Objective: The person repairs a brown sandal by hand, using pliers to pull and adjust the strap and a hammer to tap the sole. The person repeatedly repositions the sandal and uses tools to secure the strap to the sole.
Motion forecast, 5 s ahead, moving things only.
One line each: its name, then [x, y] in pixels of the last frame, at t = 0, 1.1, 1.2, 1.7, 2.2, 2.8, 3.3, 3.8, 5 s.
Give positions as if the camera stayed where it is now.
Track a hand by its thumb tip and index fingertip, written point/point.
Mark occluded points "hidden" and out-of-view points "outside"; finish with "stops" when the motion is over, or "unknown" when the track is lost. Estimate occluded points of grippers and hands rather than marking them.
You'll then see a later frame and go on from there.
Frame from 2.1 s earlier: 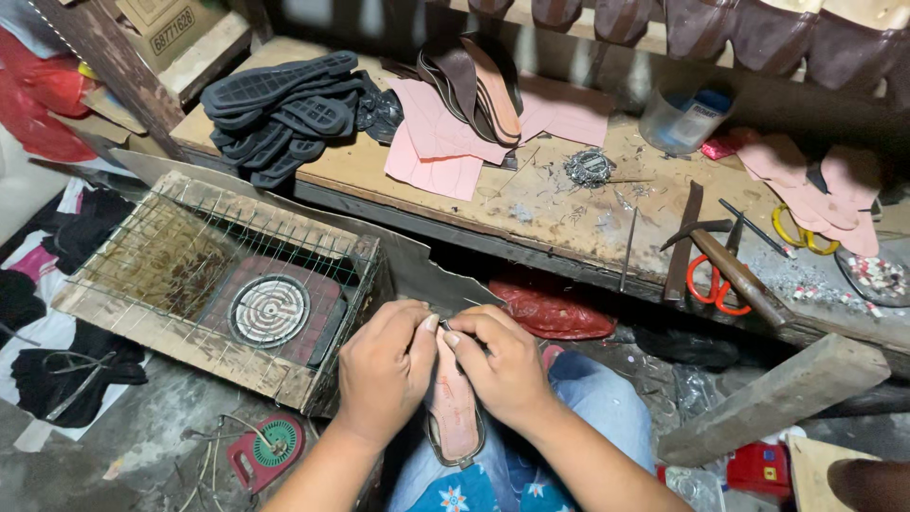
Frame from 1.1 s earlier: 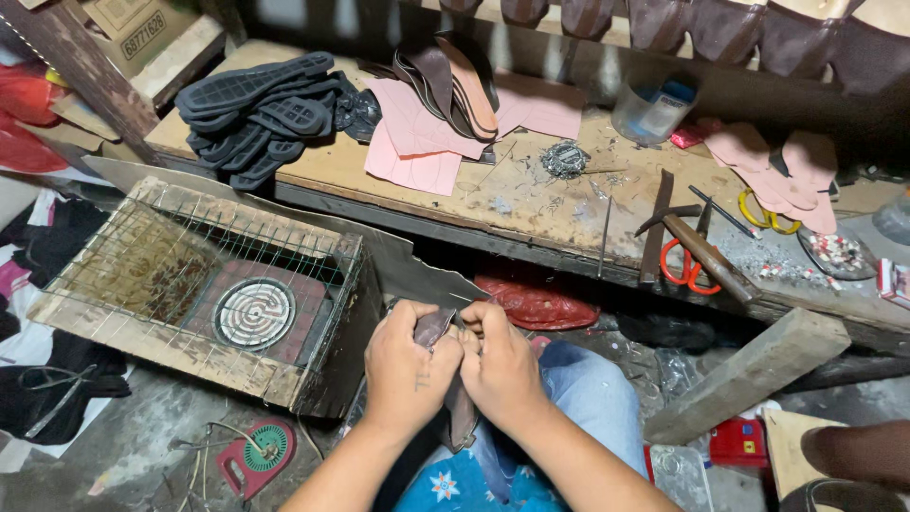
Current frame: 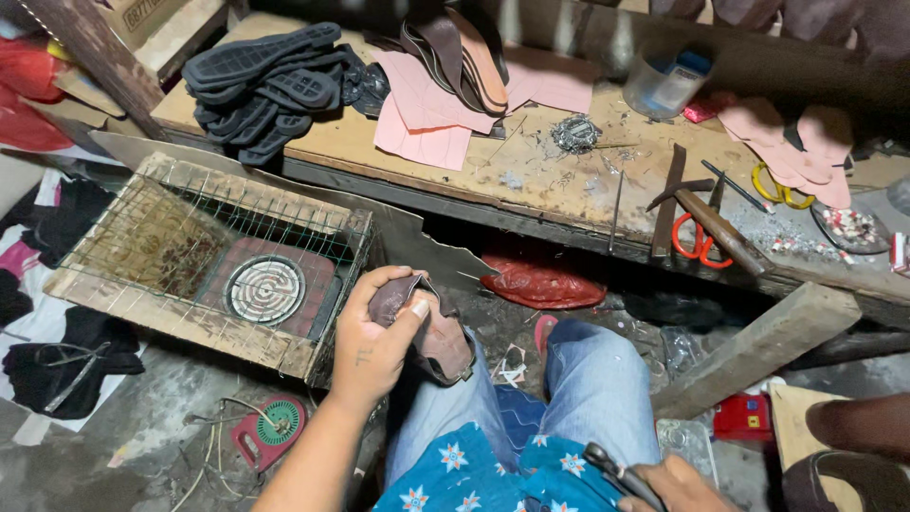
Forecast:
brown shoe on a last with pink insole: [428, 327] [485, 404] [485, 376] [437, 323] [415, 330] [429, 344] [440, 327] [442, 323] [504, 328]
grey-handled pliers: [623, 478] [578, 478] [534, 442] [466, 352] [457, 386] [493, 396] [450, 369] [483, 377] [532, 345]
left hand: [419, 308]/[409, 278] [506, 443]/[515, 395] [503, 410]/[509, 355] [435, 329]/[437, 285] [392, 321]/[396, 295] [430, 353]/[426, 328] [421, 318]/[407, 294] [434, 324]/[438, 280] [508, 345]/[507, 291]
right hand: [630, 490]/[629, 463] [561, 485]/[529, 476] [513, 440]/[509, 432] [453, 355]/[453, 332] [450, 397]/[422, 395] [484, 377]/[444, 382] [435, 375]/[448, 330] [472, 400]/[453, 377] [533, 356]/[546, 331]

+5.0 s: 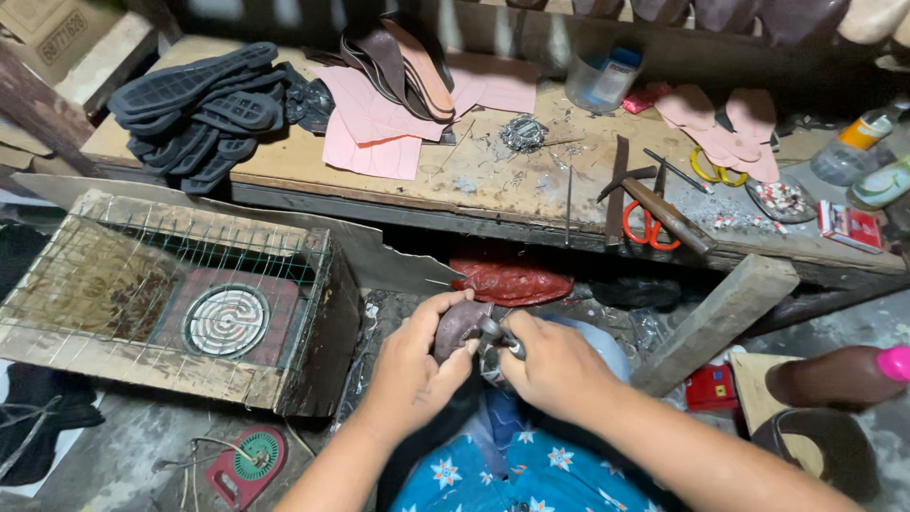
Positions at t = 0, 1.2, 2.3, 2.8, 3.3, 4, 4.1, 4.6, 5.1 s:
brown shoe on a last with pink insole: [464, 333] [422, 346] [436, 350] [431, 352] [421, 335] [421, 348] [424, 348] [427, 345] [415, 351]
grey-handled pliers: [496, 346] [454, 377] [453, 393] [466, 382] [446, 366] [458, 390] [459, 388] [459, 379] [441, 409]
left hand: [469, 349]/[463, 296] [418, 341]/[420, 317] [428, 351]/[428, 324] [424, 362]/[420, 336] [411, 337]/[412, 311] [413, 355]/[409, 326] [415, 354]/[411, 328] [419, 358]/[421, 328] [404, 353]/[409, 333]
right hand: [498, 357]/[508, 331] [452, 411]/[448, 378] [467, 444]/[477, 405] [482, 411]/[462, 373] [442, 375]/[448, 351] [466, 421]/[452, 395] [478, 420]/[451, 382] [459, 394]/[460, 372] [440, 437]/[429, 405]

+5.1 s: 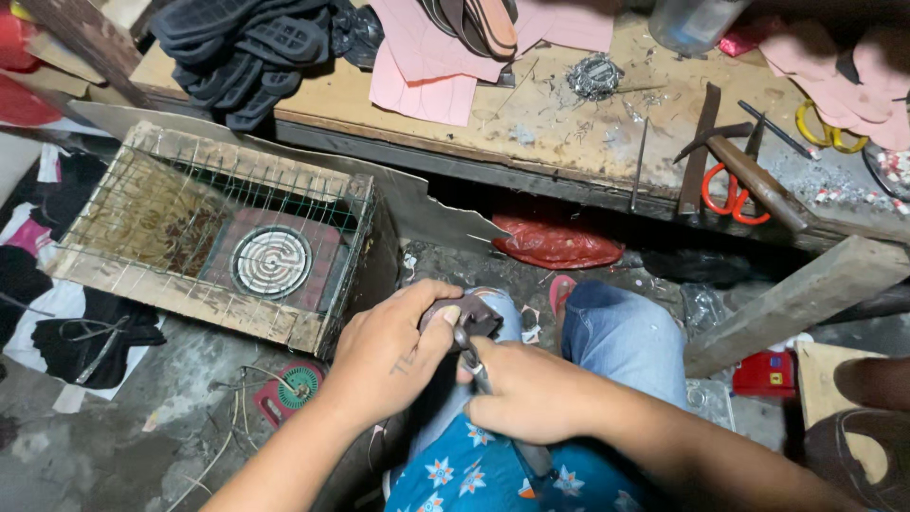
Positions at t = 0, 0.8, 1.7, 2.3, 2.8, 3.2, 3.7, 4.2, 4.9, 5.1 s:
grey-handled pliers: [482, 378] [500, 363] [486, 383] [477, 372] [471, 386] [489, 363] [479, 392] [474, 355] [484, 400] [466, 370]
left hand: [450, 320]/[455, 299] [466, 340]/[468, 309] [453, 334]/[451, 308] [466, 332]/[460, 307] [444, 322]/[426, 308] [465, 334]/[449, 314] [448, 317]/[437, 296] [468, 321]/[436, 309] [440, 340]/[427, 314] [443, 341]/[428, 318]
right hand: [479, 407]/[469, 372] [485, 369]/[494, 350] [489, 407]/[453, 388] [482, 406]/[487, 367] [464, 404]/[432, 376] [475, 376]/[470, 349] [465, 387]/[435, 364] [462, 360]/[465, 353] [471, 391]/[444, 386] [454, 384]/[450, 383]

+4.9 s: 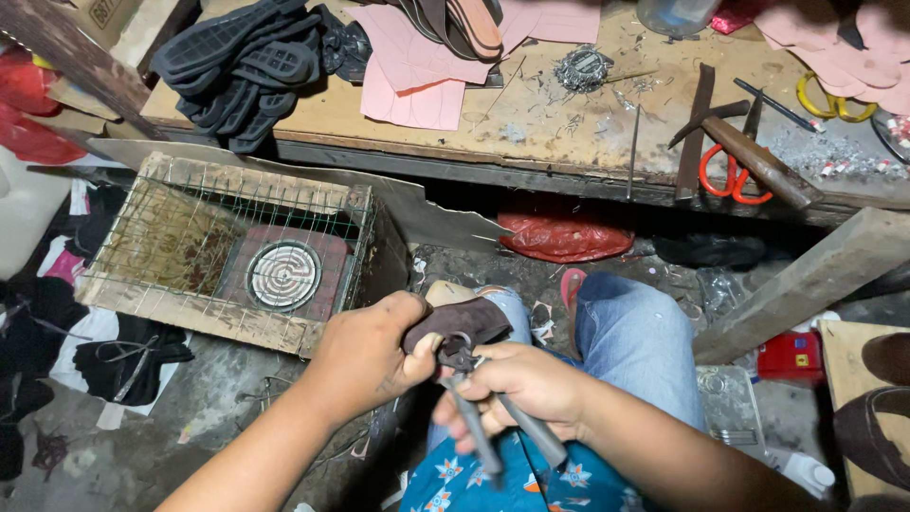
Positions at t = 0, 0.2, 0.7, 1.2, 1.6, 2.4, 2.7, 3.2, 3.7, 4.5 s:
brown shoe on a last with pink insole: [456, 320] [457, 319] [440, 326] [445, 324] [433, 324] [560, 348] [582, 339] [561, 340] [561, 328] [566, 335]
grey-handled pliers: [482, 397] [466, 369] [450, 421] [461, 397] [435, 382] [593, 148] [607, 156] stops
wooden-handled hammer: [749, 154] [749, 154] [749, 154] [749, 154] [749, 154] [749, 154] [767, 153] [756, 131] [790, 425] [889, 484]
left hand: [434, 341]/[421, 317] [436, 342]/[422, 321] [409, 329]/[380, 329] [419, 344]/[393, 331] [408, 332]/[370, 329] [565, 310]/[545, 275] [598, 329]/[588, 268] [567, 354]/[576, 315] [568, 329]/[572, 315] [576, 338]/[583, 325]
right hand: [467, 389]/[442, 386] [454, 384]/[451, 383] [434, 418]/[413, 409] [430, 389]/[434, 407] [421, 407]/[431, 388] [589, 167]/[600, 129] [665, 153]/[686, 116] [743, 152]/[761, 135] [741, 439]/[718, 414] [754, 426]/[753, 400]

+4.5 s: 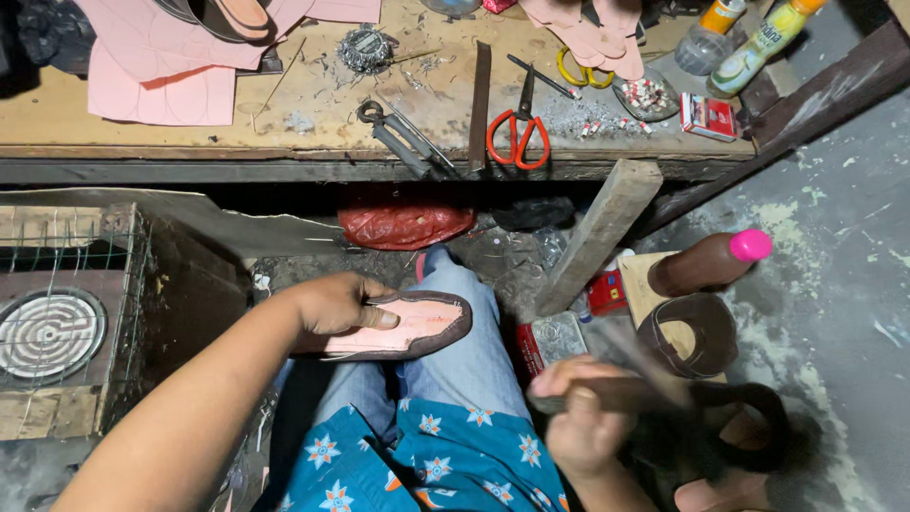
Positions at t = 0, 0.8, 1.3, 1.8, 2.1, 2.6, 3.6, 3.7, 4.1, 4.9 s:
brown shoe on a last with pink insole: [390, 326] [396, 335] [393, 327] [426, 329] [308, 338] [263, 362] [319, 323] [356, 307] [371, 336] [268, 296]
wooden-handled hammer: [626, 393] [523, 343] [623, 379] [561, 332] [498, 301] [354, 382] [438, 300] [484, 283] [504, 335] [496, 153]
left hand: [396, 327]/[408, 311] [401, 338]/[409, 311] [400, 327]/[405, 311] [424, 354]/[426, 304] [317, 359]/[309, 303] [279, 388]/[260, 332] [337, 349]/[310, 293] [383, 335]/[364, 281] [434, 340]/[439, 293] [265, 268]/[249, 225]
right hand: [536, 372]/[539, 348] [518, 366]/[528, 361] [571, 393]/[572, 363] [549, 364]/[557, 324] [518, 344]/[523, 282] [379, 394]/[356, 334] [452, 343]/[459, 278] [492, 323]/[504, 261] [525, 360]/[540, 320] [513, 184]/[517, 148]

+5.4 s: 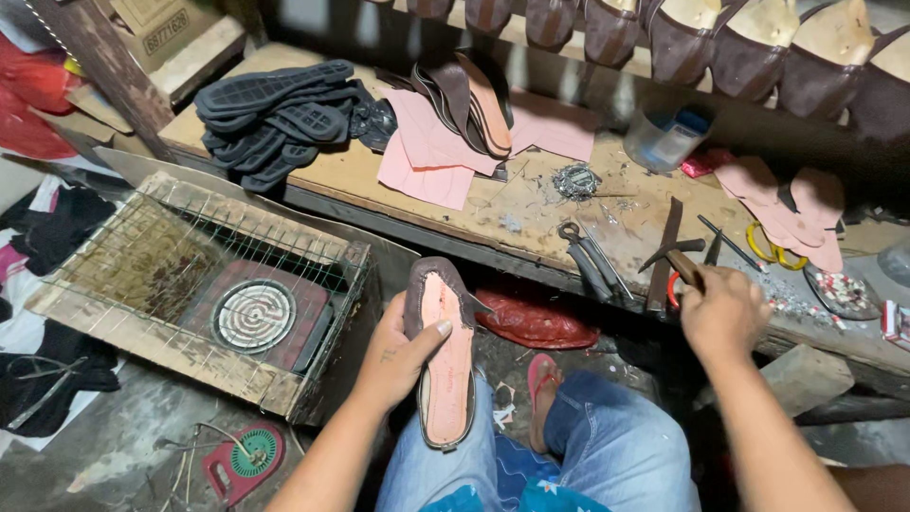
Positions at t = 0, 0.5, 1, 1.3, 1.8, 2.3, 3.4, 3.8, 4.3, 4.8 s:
brown shoe on a last with pink insole: [442, 351] [451, 349] [438, 347] [439, 349] [445, 350] [447, 371] [445, 373] [451, 378] [456, 365] [474, 381]
wooden-handled hammer: [690, 272] [702, 288] stops
left hand: [445, 326]/[438, 295] [452, 322]/[440, 294] [443, 327]/[419, 293] [443, 328]/[419, 295] [449, 331]/[424, 295] [451, 373]/[448, 316] [394, 320]/[421, 311] [373, 322]/[424, 332] [433, 345]/[462, 335] [438, 341]/[479, 341]
right hand: [684, 287]/[695, 267] [478, 334]/[479, 326] [471, 352]/[471, 352] [474, 346]/[475, 345] [484, 335]/[482, 338] [490, 336]/[482, 315] [466, 445]/[466, 419] [512, 402]/[506, 361] [507, 371]/[491, 358] [514, 394]/[494, 388]

